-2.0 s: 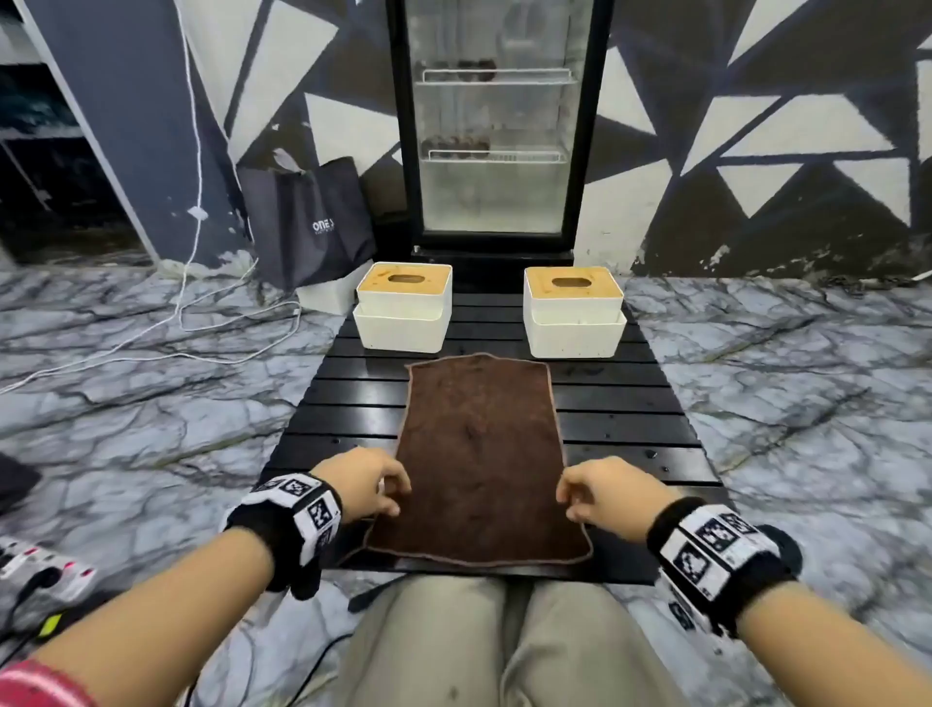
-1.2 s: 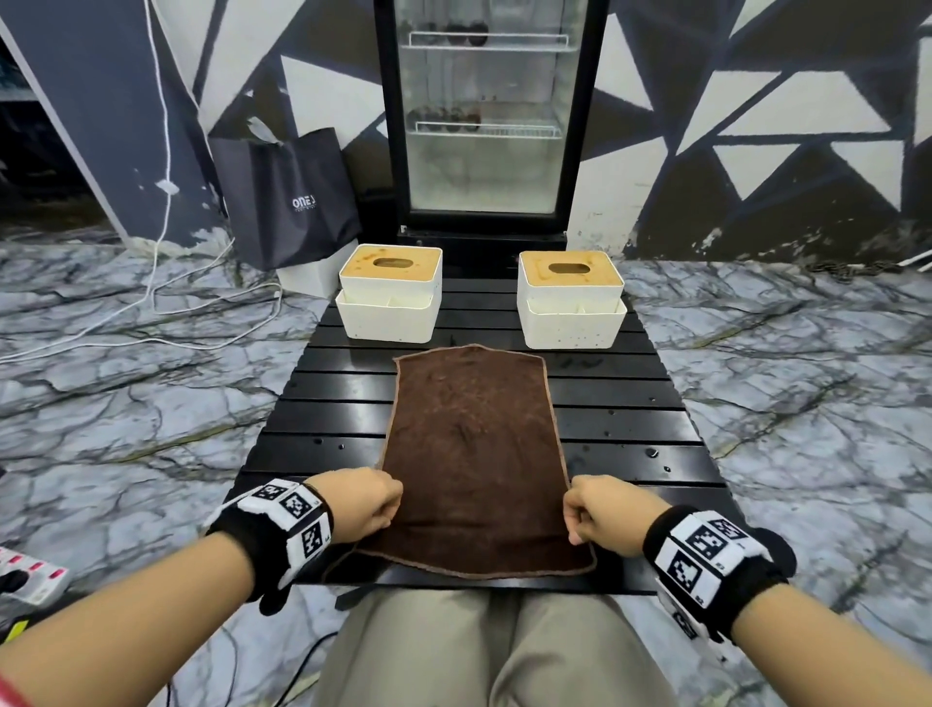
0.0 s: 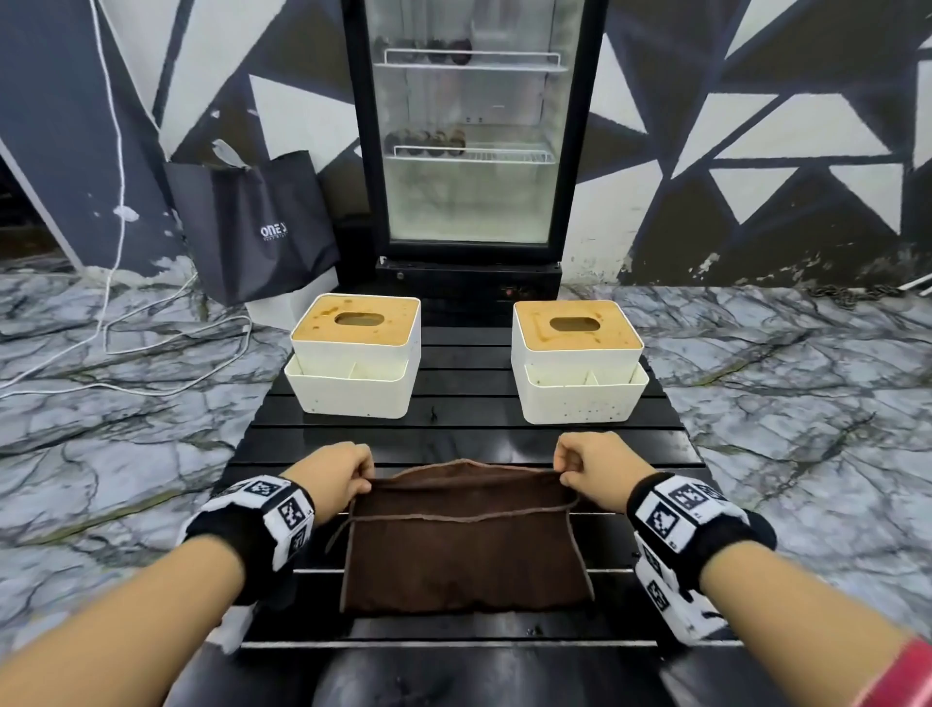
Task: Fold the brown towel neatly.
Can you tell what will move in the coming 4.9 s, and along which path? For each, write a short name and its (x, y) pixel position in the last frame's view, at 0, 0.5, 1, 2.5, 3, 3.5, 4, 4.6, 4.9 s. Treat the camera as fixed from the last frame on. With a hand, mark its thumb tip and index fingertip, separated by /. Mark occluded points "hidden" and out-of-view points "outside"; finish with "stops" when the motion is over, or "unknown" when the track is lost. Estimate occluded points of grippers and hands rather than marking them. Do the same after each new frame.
brown towel: (465, 539) (464, 539) (468, 545) (484, 585) (483, 585) (487, 591) (522, 591) (562, 583) (562, 583)
left hand: (366, 477)/(368, 469) (369, 481)/(369, 473) (378, 598)/(372, 578) (367, 559)/(366, 556) (369, 565)/(363, 557) (369, 645)/(377, 605) (428, 581)/(443, 575) (518, 606)/(521, 549) (518, 600)/(528, 550)
right hand: (565, 473)/(561, 471) (559, 479)/(552, 473) (560, 609)/(546, 563) (602, 538)/(597, 533) (599, 548)/(590, 534) (608, 627)/(583, 571) (614, 634)/(586, 568) (613, 636)/(585, 570) (614, 613)/(584, 569)

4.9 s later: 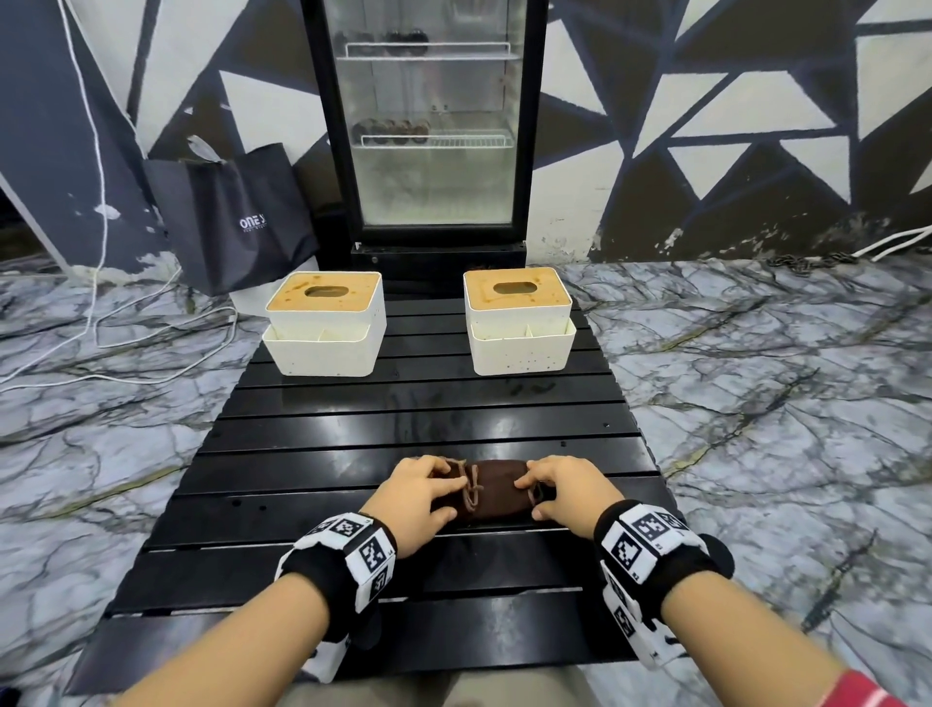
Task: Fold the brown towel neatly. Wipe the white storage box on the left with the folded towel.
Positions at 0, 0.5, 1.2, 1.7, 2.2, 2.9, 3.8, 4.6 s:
brown towel: (492, 488) (437, 487) (409, 498) (412, 510) (473, 520) (526, 536) hidden hidden
white storage box with wooden lid: (325, 324) (325, 324) (325, 324) (325, 324) (325, 324) (325, 324) (324, 322) (330, 342)
left hand: (457, 504)/(468, 469) (398, 479)/(404, 442) (393, 527)/(385, 461) (392, 529)/(384, 463) (446, 534)/(435, 470) (503, 571)/(486, 492) (296, 364)/(275, 308) (296, 374)/(287, 333)
right hand: (533, 509)/(513, 480) (487, 471)/(473, 468) (416, 509)/(387, 496) (403, 524)/(391, 487) (469, 536)/(455, 493) (518, 553)/(504, 507) (363, 353)/(360, 313) (367, 360)/(359, 326)

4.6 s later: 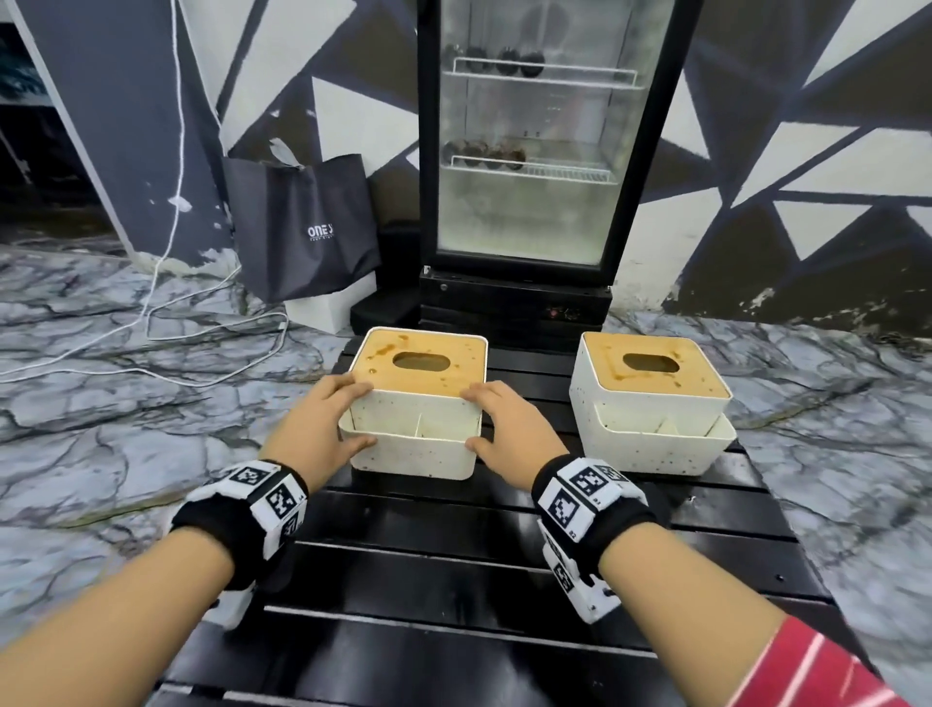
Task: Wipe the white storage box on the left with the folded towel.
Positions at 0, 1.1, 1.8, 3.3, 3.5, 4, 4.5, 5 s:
brown towel: hidden hidden outside (792, 686) outside outside outside (713, 692)
white storage box with wooden lid: (417, 402) (533, 669) (555, 697) (631, 643) (606, 658) (576, 642) (580, 644) (594, 631)
left hand: (374, 442)/(368, 386) outside/(456, 655) outside/(533, 622) outside/(660, 520) outside/(622, 524) outside/(580, 512) outside/(586, 509) outside/(616, 508)
right hand: (468, 440)/(461, 391) outside/(622, 687) outside/(687, 676) (766, 692)/(744, 621) (736, 694)/(719, 623) outside/(692, 628) (725, 695)/(689, 615) (723, 682)/(690, 598)

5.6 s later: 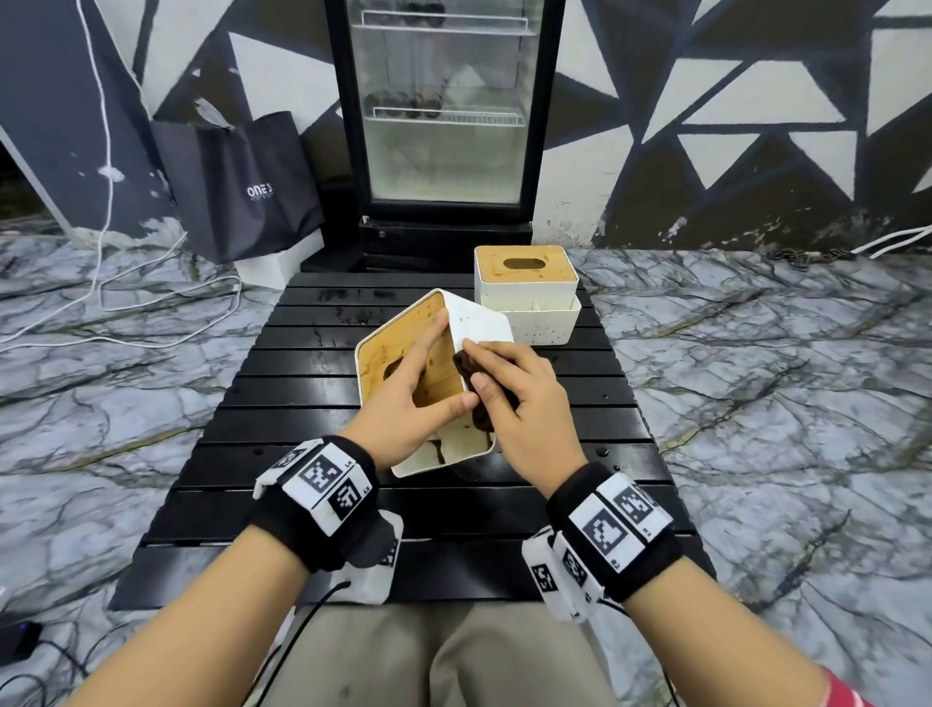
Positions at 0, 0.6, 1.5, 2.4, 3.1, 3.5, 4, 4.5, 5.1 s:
brown towel: (476, 386) (481, 381) (489, 378) (466, 351) (462, 342) (462, 345) (492, 375) (491, 395) (462, 378)
left hand: (478, 396)/(446, 310) (470, 403)/(442, 314) (464, 405)/(427, 309) (472, 399)/(436, 303) (472, 395)/(438, 307) (476, 399)/(445, 303) (461, 392)/(428, 301) (461, 383)/(423, 298) (469, 380)/(432, 294)
right hand: (480, 379)/(465, 343) (489, 372)/(475, 339) (494, 366)/(485, 332) (475, 346)/(461, 307) (472, 331)/(457, 292) (470, 333)/(455, 295) (504, 371)/(491, 333) (504, 395)/(490, 352) (472, 374)/(454, 334)

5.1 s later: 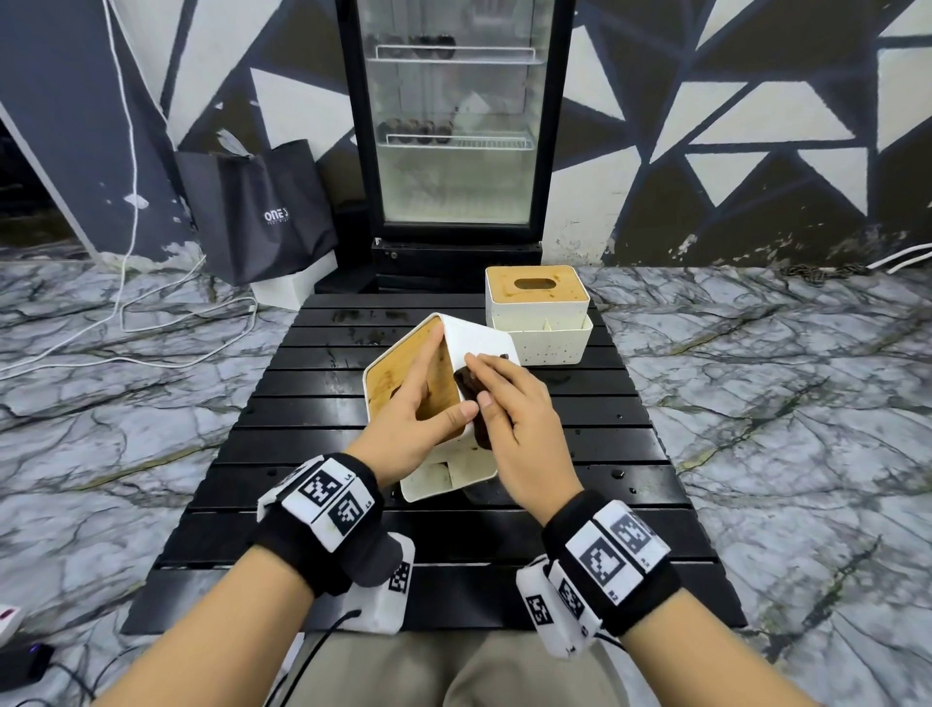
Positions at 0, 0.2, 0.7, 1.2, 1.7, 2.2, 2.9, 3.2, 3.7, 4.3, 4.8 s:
brown towel: (475, 399) (484, 398) (495, 389) (477, 374) (502, 385) (505, 423) (470, 362) (497, 362) (523, 390) (516, 430) (519, 425)
white storage box with wooden lid: (441, 404) (439, 404) (453, 406) (450, 410) (448, 407) (444, 407) (447, 416) (457, 424) (455, 434) (458, 423) (469, 429)
left hand: (482, 402)/(445, 316) (474, 405)/(438, 322) (479, 417)/(457, 327) (481, 420)/(452, 326) (469, 417)/(442, 327) (471, 418)/(437, 327) (486, 432)/(456, 336) (468, 452)/(456, 346) (456, 480)/(457, 362) (458, 414)/(431, 352) (497, 455)/(460, 362)
right hand: (485, 395)/(467, 355) (494, 393)/(480, 353) (501, 382)/(491, 340) (488, 363)/(477, 322) (512, 379)/(502, 343) (520, 419)/(505, 377) (484, 348)/(469, 310) (505, 341)/(486, 314) (530, 370)/(511, 342) (526, 414)/(507, 385) (532, 411)/(516, 385)

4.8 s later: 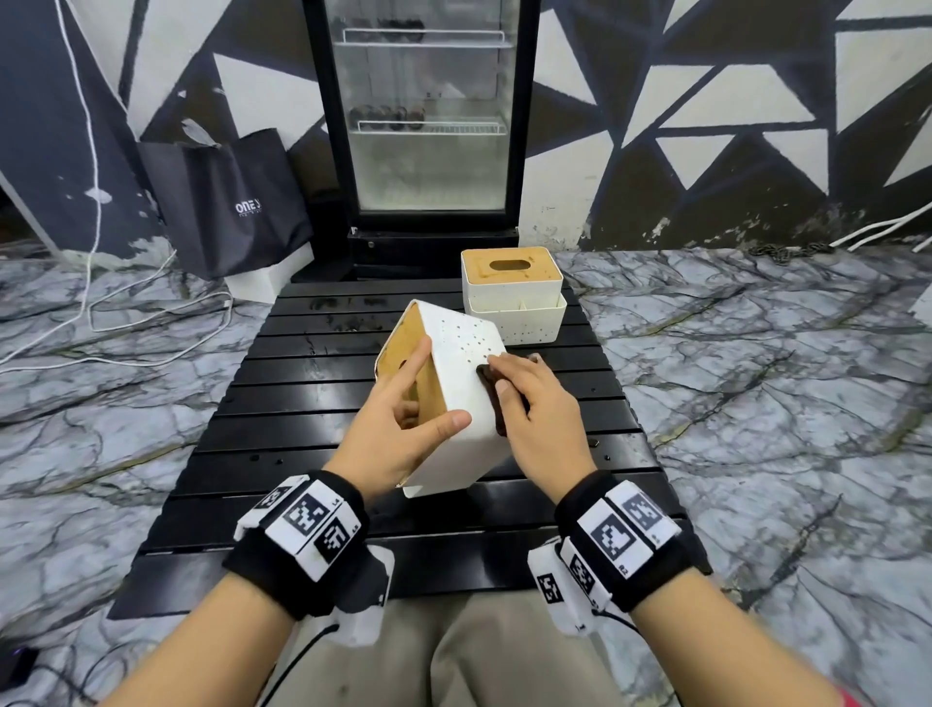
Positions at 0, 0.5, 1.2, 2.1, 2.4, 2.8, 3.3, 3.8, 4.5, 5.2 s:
brown towel: (494, 395) (494, 395) (489, 412) (479, 412) (467, 408) (493, 426) (496, 381) (478, 386) (476, 394) (468, 390)
left hand: (471, 420)/(434, 335) (475, 405)/(437, 325) (470, 410)/(437, 325) (468, 412)/(439, 326) (476, 403)/(433, 323) (471, 389)/(422, 312) (470, 415)/(437, 318) (477, 421)/(451, 321) (482, 430)/(451, 328) (476, 420)/(452, 323)
right hand: (505, 381)/(489, 357) (497, 384)/(483, 357) (495, 399)/(479, 369) (487, 396)/(467, 365) (470, 395)/(451, 365) (505, 419)/(482, 385) (501, 370)/(486, 344) (484, 374)/(472, 340) (483, 376)/(467, 344) (477, 380)/(463, 345)

